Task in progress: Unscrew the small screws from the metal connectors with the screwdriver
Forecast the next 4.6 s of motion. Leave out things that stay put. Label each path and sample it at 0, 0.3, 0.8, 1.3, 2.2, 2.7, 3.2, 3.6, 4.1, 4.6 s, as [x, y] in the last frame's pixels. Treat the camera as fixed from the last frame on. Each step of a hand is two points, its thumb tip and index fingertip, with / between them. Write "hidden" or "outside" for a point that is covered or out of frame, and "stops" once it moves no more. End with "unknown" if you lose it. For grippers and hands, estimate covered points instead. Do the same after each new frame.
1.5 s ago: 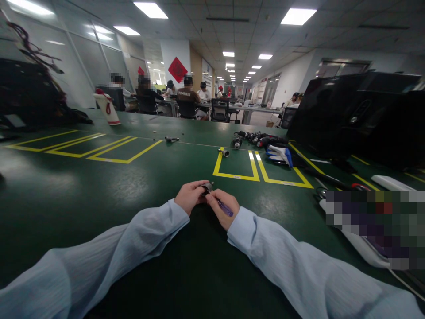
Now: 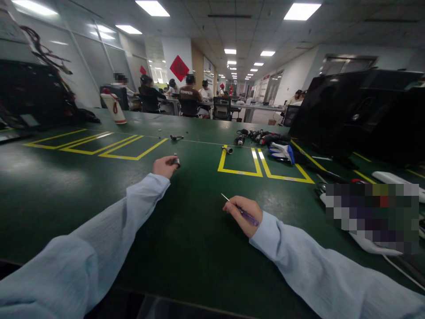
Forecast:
purple-handled screwdriver: [242, 212] [255, 212] [248, 211] [237, 220] [237, 224] [239, 224] [257, 213] [249, 220] [251, 206] [251, 208]
metal elbow connector: [176, 161] [162, 163] [163, 164] [163, 164] [167, 172] [177, 177] [217, 197] [227, 207] stops
left hand: [180, 165]/[179, 159] [164, 166]/[164, 163] [227, 216]/[234, 199] [235, 243]/[241, 242] [166, 178]/[172, 173] [171, 180]/[178, 178] [225, 202]/[216, 200] [228, 210]/[223, 210] stops
right hand: [228, 206]/[224, 211] [241, 205]/[238, 213] [237, 212]/[234, 203] [226, 219]/[220, 212] [228, 223]/[221, 216] [228, 222]/[221, 217] [245, 207]/[244, 208] [238, 216]/[235, 218] [240, 204]/[241, 207] [240, 205]/[240, 209]

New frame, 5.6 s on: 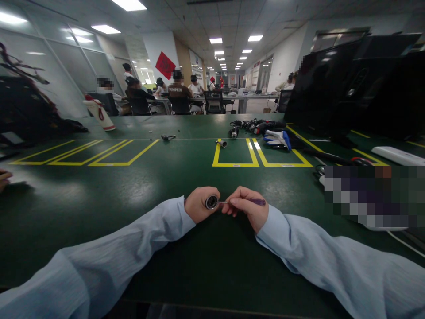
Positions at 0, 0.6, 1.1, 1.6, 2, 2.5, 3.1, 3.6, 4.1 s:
purple-handled screwdriver: [244, 202] [242, 204] [242, 199] [242, 207] [237, 214] [234, 220] [235, 219] [235, 219] [240, 219]
metal elbow connector: [211, 202] [211, 202] [209, 201] [209, 199] [208, 198] [205, 196] [203, 193] stops
left hand: [221, 204]/[216, 207] [223, 205]/[216, 206] [224, 206]/[215, 207] [220, 201]/[213, 204] [219, 200]/[212, 202] [220, 198]/[211, 201] [220, 197]/[210, 197] stops
right hand: [231, 201]/[231, 205] [227, 202]/[227, 205] [229, 198]/[229, 201] [227, 205]/[223, 209] [225, 213]/[218, 212] [223, 220]/[216, 219] [224, 219]/[217, 219] [222, 218]/[217, 219] [228, 218]/[221, 223]

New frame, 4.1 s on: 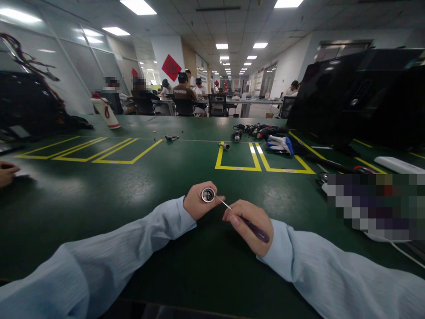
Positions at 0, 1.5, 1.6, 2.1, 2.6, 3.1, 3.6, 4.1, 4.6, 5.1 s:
purple-handled screwdriver: [246, 222] [246, 166] [246, 164] [243, 161] [242, 161] [244, 161] [252, 165] [252, 205] [247, 196] [245, 196]
metal elbow connector: [208, 194] [240, 159] [239, 157] [236, 153] [234, 151] [236, 154] [240, 156] [244, 159] stops
metal elbow connector: [171, 138] [171, 138] [171, 138] [173, 134] [174, 137] [176, 141] [204, 174] [216, 198] [218, 204] [215, 197]
left hand: [225, 200]/[216, 199] [178, 156]/[171, 149] [176, 152]/[169, 146] [173, 139]/[167, 132] unknown
right hand: [234, 220]/[227, 225] [245, 167]/[243, 164] [245, 166]/[242, 163] [243, 164]/[239, 160] [241, 163]/[238, 159] [241, 165]/[239, 159] [244, 166]/[244, 163] [240, 201]/[236, 212] [230, 192]/[230, 207] [235, 188]/[231, 200]

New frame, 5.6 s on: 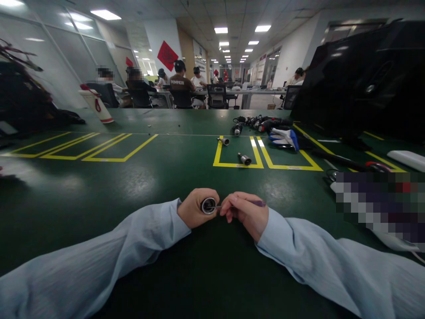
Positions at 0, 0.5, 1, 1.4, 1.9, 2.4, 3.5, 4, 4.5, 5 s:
purple-handled screwdriver: [244, 205] [244, 209] [245, 209] [244, 205] [244, 205] [243, 222] [246, 211] [246, 207] [239, 213] [225, 213]
left hand: [219, 209]/[213, 212] [219, 208]/[214, 211] [219, 209]/[214, 211] [218, 210]/[214, 213] [218, 211]/[214, 214] [222, 216]/[219, 214] [218, 211]/[216, 213] [218, 205]/[211, 210] [225, 208]/[217, 199] [223, 215]/[221, 189]
right hand: [229, 196]/[225, 209] [229, 201]/[223, 213] [229, 200]/[223, 213] [230, 196]/[224, 209] [228, 197]/[223, 210] [225, 212]/[222, 225] [226, 202]/[224, 219] [230, 197]/[225, 211] [223, 215]/[225, 209] [217, 214]/[215, 210]

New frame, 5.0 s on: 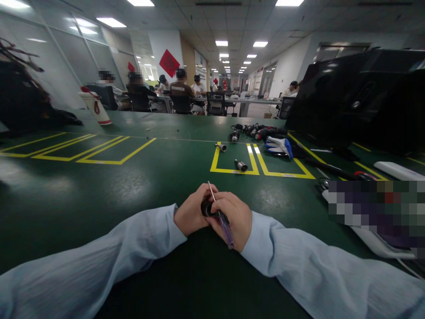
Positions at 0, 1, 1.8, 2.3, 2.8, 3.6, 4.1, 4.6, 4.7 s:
purple-handled screwdriver: [222, 218] [262, 165] [206, 255] [238, 175] [238, 170] [225, 218] [232, 226] stops
metal elbow connector: [241, 166] [241, 166] [241, 166] [236, 163] [231, 174] [215, 208] [215, 218] stops
metal elbow connector: [207, 207] [251, 165] stops
left hand: [219, 221]/[218, 195] [217, 212]/[222, 200] unknown
right hand: [213, 219]/[211, 216] [254, 167]/[260, 163] [192, 259]/[177, 241] [236, 170]/[237, 166] [238, 172]/[235, 167] [224, 221]/[220, 218] [224, 231]/[226, 230] [226, 226]/[220, 233] [227, 227]/[221, 233]

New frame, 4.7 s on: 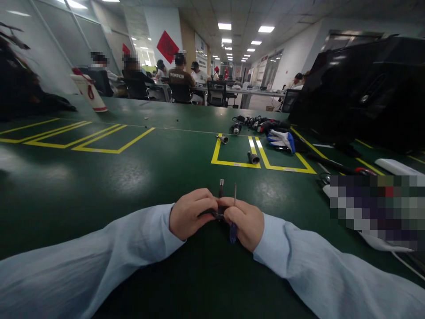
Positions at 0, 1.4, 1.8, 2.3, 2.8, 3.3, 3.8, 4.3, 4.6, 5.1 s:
purple-handled screwdriver: [234, 220] [253, 199] [253, 200] [253, 201] [255, 202] [243, 213] [249, 212] [251, 212] [245, 215] [236, 225]
metal elbow connector: [220, 208] [215, 190] [219, 203] [221, 204] [213, 193] stops
left hand: [214, 213]/[217, 213] [212, 202]/[206, 199] [214, 208]/[211, 215] [214, 208]/[217, 214] [213, 204]/[203, 200] [215, 205]/[205, 195] [215, 206]/[206, 196] [213, 198]/[203, 189] [213, 197]/[211, 183] [214, 200]/[215, 185]
right hand: [228, 218]/[222, 224] [238, 201]/[236, 206] [238, 202]/[236, 207] [237, 203]/[235, 208] [238, 201]/[235, 207] [228, 207]/[220, 208] [232, 207]/[224, 212] [236, 206]/[229, 214] [230, 208]/[221, 212] [225, 216]/[215, 215]

